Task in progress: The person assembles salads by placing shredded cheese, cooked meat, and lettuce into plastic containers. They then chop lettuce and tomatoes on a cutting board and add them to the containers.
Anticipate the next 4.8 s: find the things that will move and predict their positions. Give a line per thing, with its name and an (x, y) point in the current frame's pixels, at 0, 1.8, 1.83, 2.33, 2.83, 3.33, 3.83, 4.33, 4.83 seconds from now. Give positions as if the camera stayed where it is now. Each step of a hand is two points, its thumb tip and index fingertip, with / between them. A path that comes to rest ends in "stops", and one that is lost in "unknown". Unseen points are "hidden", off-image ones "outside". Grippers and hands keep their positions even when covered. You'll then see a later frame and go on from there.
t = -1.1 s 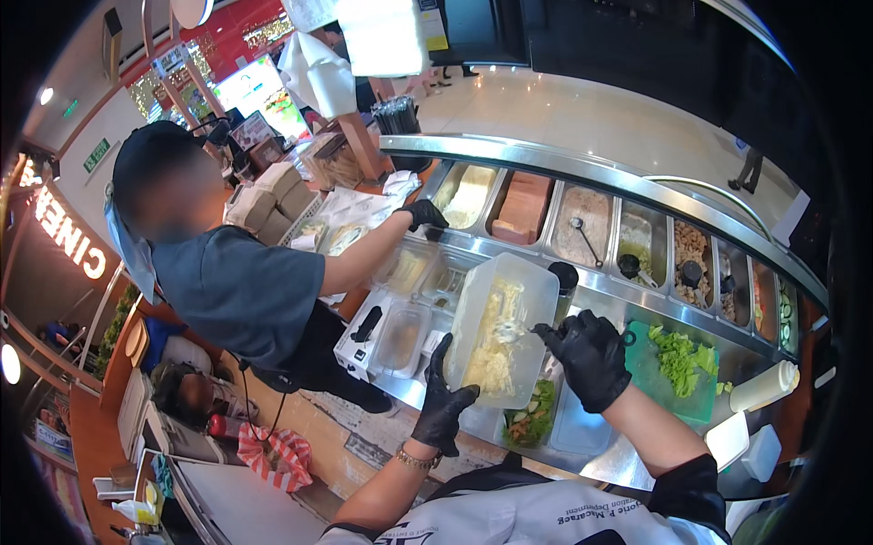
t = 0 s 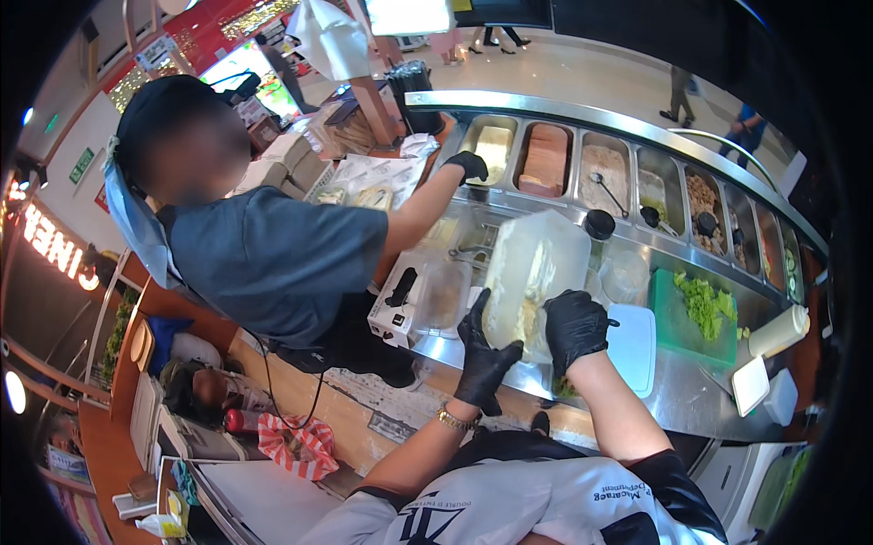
clear tub of creamy pale yellow filling: (536, 283) (535, 314) (532, 309) (463, 356) (468, 369) (462, 372) (466, 372) (464, 374) (474, 372)
thin black long-handled spoon: hidden (576, 353) (579, 347) (605, 328) (595, 336) (602, 338) (596, 332) (595, 341) (596, 326)
left hand: (519, 347)/(487, 296) (541, 370)/(493, 343) (538, 369)/(490, 344) (478, 409)/(428, 393) (480, 420)/(432, 405) (479, 421)/(427, 407) (481, 423)/(431, 407) (479, 423)/(430, 408) (487, 421)/(440, 405)
right hand: (560, 312)/(561, 313) (598, 361)/(584, 351) (603, 357)/(589, 347) (611, 336)/(611, 333) (608, 342)/(606, 341) (612, 344)/(612, 344) (608, 331)/(609, 333) (598, 344)/(603, 343) (602, 328)/(606, 326)

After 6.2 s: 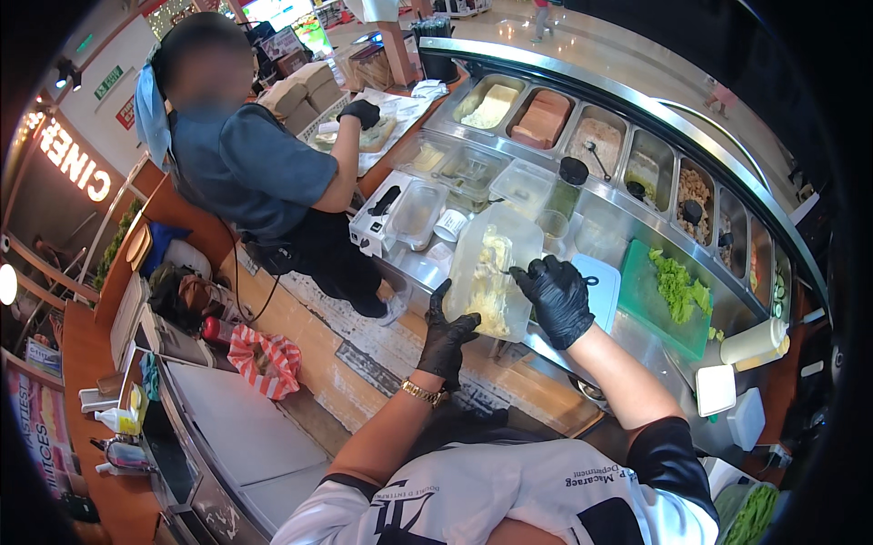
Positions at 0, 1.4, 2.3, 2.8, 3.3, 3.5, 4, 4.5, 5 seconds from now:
clear tub of creamy pale yellow filling: (492, 271) (501, 280) (510, 263) (522, 261) (516, 253) (509, 259) (452, 253) (460, 261) (464, 265)
thin black long-handled spoon: (516, 272) (580, 301) (573, 274) (576, 265) (521, 302) (519, 292) (565, 277) (561, 283) (568, 273)
left hand: (475, 319)/(451, 283) (475, 339)/(451, 288) (478, 329)/(455, 267) (486, 316)/(467, 255) (487, 303)/(463, 253) (482, 307)/(457, 260) (435, 303)/(404, 272) (445, 311)/(414, 279) (446, 312)/(418, 281)
right hand: (533, 288)/(527, 281) (530, 288)/(533, 287) (512, 290)/(514, 285) (529, 281)/(531, 275) (531, 313)/(521, 307) (535, 303)/(516, 290) (575, 283)/(566, 274) (563, 288)/(561, 286) (579, 277)/(575, 275)

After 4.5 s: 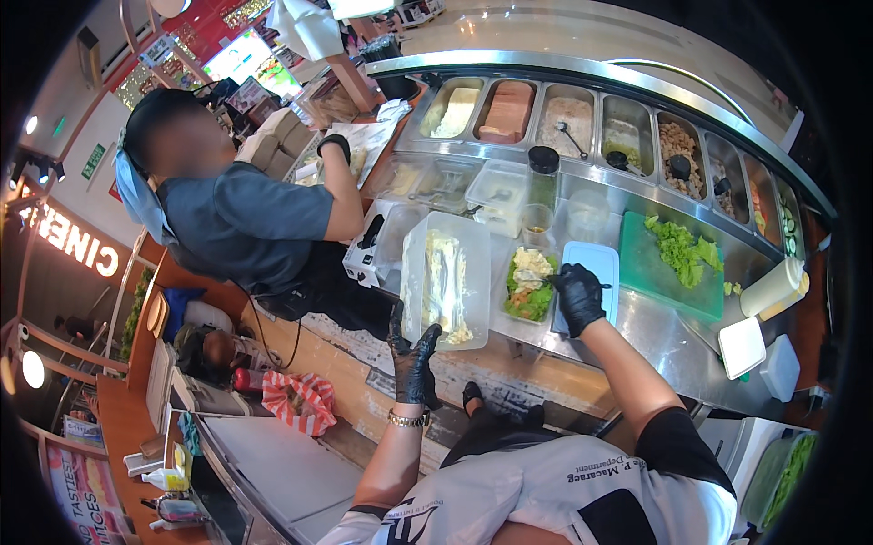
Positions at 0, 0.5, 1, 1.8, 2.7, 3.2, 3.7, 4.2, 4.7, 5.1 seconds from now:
clear tub of creamy pale yellow filling: (446, 279) (450, 282) (439, 281) (446, 260) (669, 352) (668, 352) (681, 361) (671, 360) (683, 358) (697, 354)
thin black long-handled spoon: (557, 277) (562, 264) (563, 272) (563, 271) (671, 358) (680, 358) hidden hidden hidden hidden
white rectangular lid: (742, 347) (742, 347) (742, 347) (742, 347) (745, 342) (746, 342) (673, 357) (678, 349) (689, 349) (704, 348)
left hand: (439, 331)/(406, 306) (441, 332)/(410, 306) (430, 330)/(400, 303) (417, 300)/(403, 266) (627, 346)/(635, 350) (636, 325)/(632, 326) (655, 319)/(654, 327) (645, 335)/(639, 319) (663, 346)/(668, 313) (692, 343)/(692, 299)
right hand: (560, 280)/(558, 279) (575, 265)/(571, 264) (574, 274)/(579, 274) (568, 277)/(571, 277) (717, 378)/(733, 347) (776, 365)/(777, 357) (716, 359)/(717, 349) (704, 359)/(722, 345) (699, 357)/(720, 330) (726, 355)/(744, 333)

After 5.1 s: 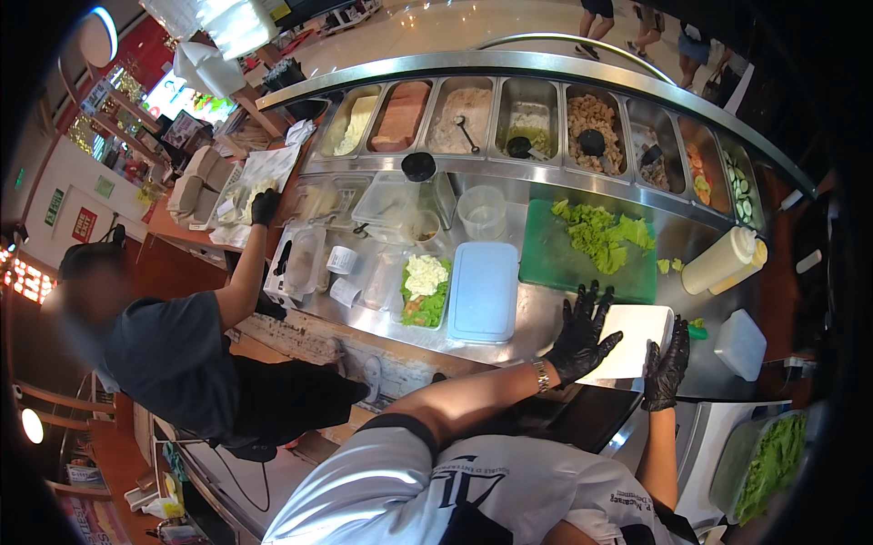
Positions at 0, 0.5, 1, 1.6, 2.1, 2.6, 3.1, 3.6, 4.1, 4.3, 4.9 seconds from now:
light blue rectangular lid: (483, 292) (483, 292) (493, 288) (490, 288) (534, 281) (589, 274) (503, 296) stops
clear tub of cooked meat: (482, 297) (482, 297) (492, 293) (487, 296) (486, 286) (474, 317) (368, 287) (405, 259) (410, 247) (398, 253) (367, 282)
black measuring scoop: (651, 155) (651, 155) (651, 155) (651, 155) (651, 155) (651, 155) (651, 155) (660, 157) (669, 158) (583, 173) (403, 260)
left hand: (611, 337)/(605, 289) (419, 344)/(420, 346) (464, 361)/(474, 351) (461, 332)/(475, 326) (486, 329)/(492, 331) (453, 360)/(468, 352) (330, 347)/(344, 333) (378, 334)/(388, 323) (387, 314)/(390, 305) (385, 302)/(385, 292) (376, 309)/(369, 303)
right hand: (662, 343)/(681, 318) (553, 357)/(553, 340) (473, 340)/(484, 318) (476, 334)/(486, 323) (574, 281)/(572, 286) (639, 289)/(638, 273) (623, 194)/(625, 196) (644, 153)/(651, 153) (682, 174)/(679, 180) (613, 202)/(604, 196) (403, 281)/(408, 280)

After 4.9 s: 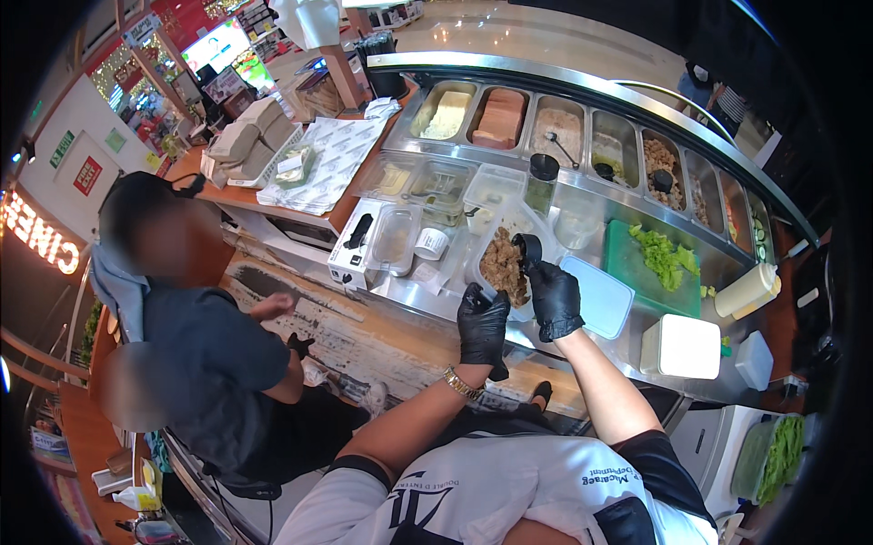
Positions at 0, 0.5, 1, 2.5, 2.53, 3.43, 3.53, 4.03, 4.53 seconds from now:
clear tub of cooked meat: (510, 262) (512, 274) (511, 267) (481, 266) (480, 266) (442, 293) stops
black measuring scoop: (527, 249) (519, 264) (539, 256) (517, 249) (516, 248) (536, 297) (536, 298) (555, 303) (543, 298)
left hand: (505, 292)/(497, 285) (487, 276)/(485, 266) (471, 263)/(471, 256) (444, 290)/(439, 281) (442, 292)/(438, 282) (406, 320)/(404, 309) stops
right hand: (533, 269)/(532, 269) (538, 281)/(535, 275) (564, 279)/(558, 272) (550, 253)/(553, 262) (551, 251)/(552, 260) (554, 326)/(544, 313) (557, 327)/(548, 312) (567, 333)/(568, 335) (557, 329)/(556, 328)

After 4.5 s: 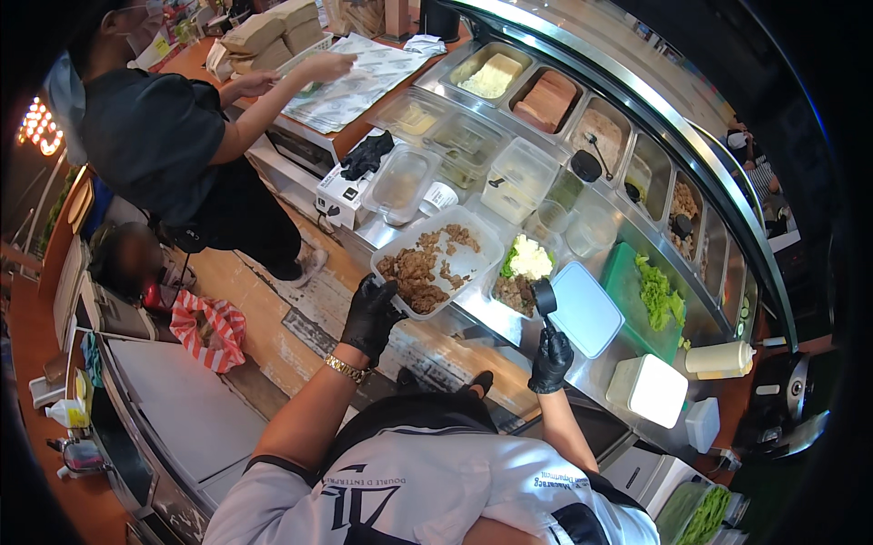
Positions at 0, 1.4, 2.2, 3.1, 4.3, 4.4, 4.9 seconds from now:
light blue rectangular lid: (585, 309) (585, 309) (615, 286) (566, 355) (555, 349) stops
clear tub of cooked meat: (436, 262) (507, 304) (549, 357) (562, 363) (551, 356) stops
black measuring scoop: (543, 298) (706, 268) stops
left hand: (395, 283)/(392, 270) (457, 315)/(456, 293) (517, 371)/(518, 357) (533, 351)/(520, 353) (527, 332)/(518, 342) (528, 324)/(518, 343) (529, 323)/(521, 354)
right hand: (543, 332)/(543, 331) (710, 284)/(703, 286) (620, 287)/(619, 276) (588, 357)/(603, 346) (596, 339)/(594, 343) (598, 340)/(596, 344) (601, 318)/(605, 322)

